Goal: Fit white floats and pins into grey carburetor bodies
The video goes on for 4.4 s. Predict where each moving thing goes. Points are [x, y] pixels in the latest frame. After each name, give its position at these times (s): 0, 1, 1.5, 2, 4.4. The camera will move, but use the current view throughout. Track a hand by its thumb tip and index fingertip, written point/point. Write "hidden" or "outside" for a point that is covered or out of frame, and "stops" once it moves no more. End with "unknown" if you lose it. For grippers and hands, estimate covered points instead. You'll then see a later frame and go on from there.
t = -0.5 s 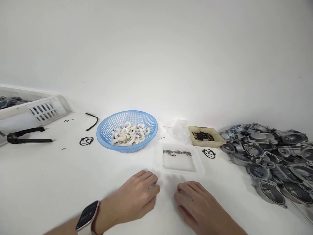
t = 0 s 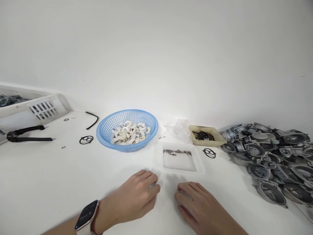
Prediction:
right hand: [183, 203]/[179, 207] [184, 203]/[179, 206] [184, 204]/[179, 208] [184, 204]/[179, 207] [180, 213]/[175, 207]

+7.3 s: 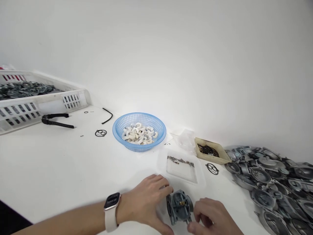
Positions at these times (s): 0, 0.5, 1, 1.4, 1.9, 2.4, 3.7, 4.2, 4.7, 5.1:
grey carburetor body: [179, 207] [179, 207] [179, 207] [175, 202] [173, 203] [171, 201] [174, 201] stops
white horseshoe-shaped float: hidden hidden [132, 134] [168, 166] [179, 201] [176, 200] [173, 198] stops
left hand: outside/[171, 197] [169, 222]/[169, 199] [169, 208]/[166, 197] outside/[151, 206] [164, 215]/[172, 190] [164, 214]/[170, 195] [165, 214]/[174, 191] [166, 215]/[173, 192] [166, 216]/[174, 192] [167, 221]/[174, 188]
right hand: [185, 220]/[201, 227] [149, 149]/[154, 153] [128, 137]/[129, 133] [168, 171]/[168, 167] [187, 214]/[174, 201] [181, 211]/[167, 192] [180, 164]/[181, 158] [179, 166]/[180, 161] [179, 166]/[180, 160] [182, 164]/[185, 167]

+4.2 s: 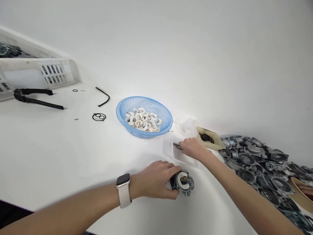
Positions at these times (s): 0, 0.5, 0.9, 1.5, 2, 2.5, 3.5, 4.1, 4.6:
small metal pin: hidden hidden [191, 147] [190, 171] [192, 172] [191, 173] [192, 173] [191, 178] hidden
left hand: [177, 194]/[183, 174] [177, 194]/[183, 175] [179, 198]/[184, 172] [182, 186]/[187, 174] [184, 186]/[187, 175] [183, 186]/[187, 174] [186, 185]/[188, 174] [184, 185]/[187, 172] [183, 190]/[187, 170]
right hand: [181, 151]/[182, 147] [181, 151]/[182, 146] [188, 150]/[190, 152] [191, 170]/[193, 174] [192, 170]/[193, 176] [192, 171]/[192, 176] [193, 170]/[190, 173] [199, 169]/[192, 163] [196, 188]/[191, 169]

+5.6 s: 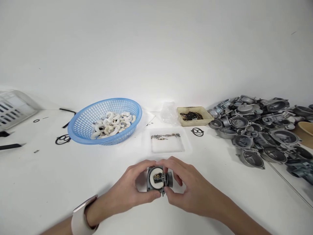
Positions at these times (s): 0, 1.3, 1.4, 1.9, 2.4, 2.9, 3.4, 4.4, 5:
left hand: [159, 192]/[163, 165] [157, 192]/[162, 165] [157, 192]/[162, 165] [156, 192]/[164, 168] [151, 194]/[159, 160] [153, 189]/[161, 168] [154, 186]/[160, 169] stops
right hand: [172, 186]/[155, 167] [171, 184]/[155, 167] [172, 184]/[155, 167] [172, 184]/[155, 167] [171, 188]/[155, 162] [165, 186]/[159, 157] [172, 183]/[157, 162] [172, 185]/[156, 164] [172, 184]/[156, 165]

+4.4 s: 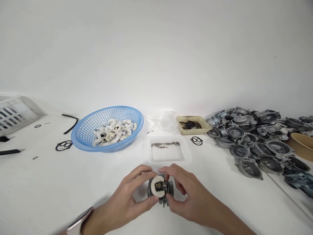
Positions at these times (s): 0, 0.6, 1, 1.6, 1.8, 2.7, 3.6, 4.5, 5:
right hand: [173, 195]/[158, 173] [173, 195]/[157, 174] [173, 194]/[158, 173] [172, 191]/[159, 173] [172, 189]/[159, 172] [172, 192]/[157, 174] [170, 189]/[158, 176] [174, 194]/[158, 183] [173, 194]/[158, 182]

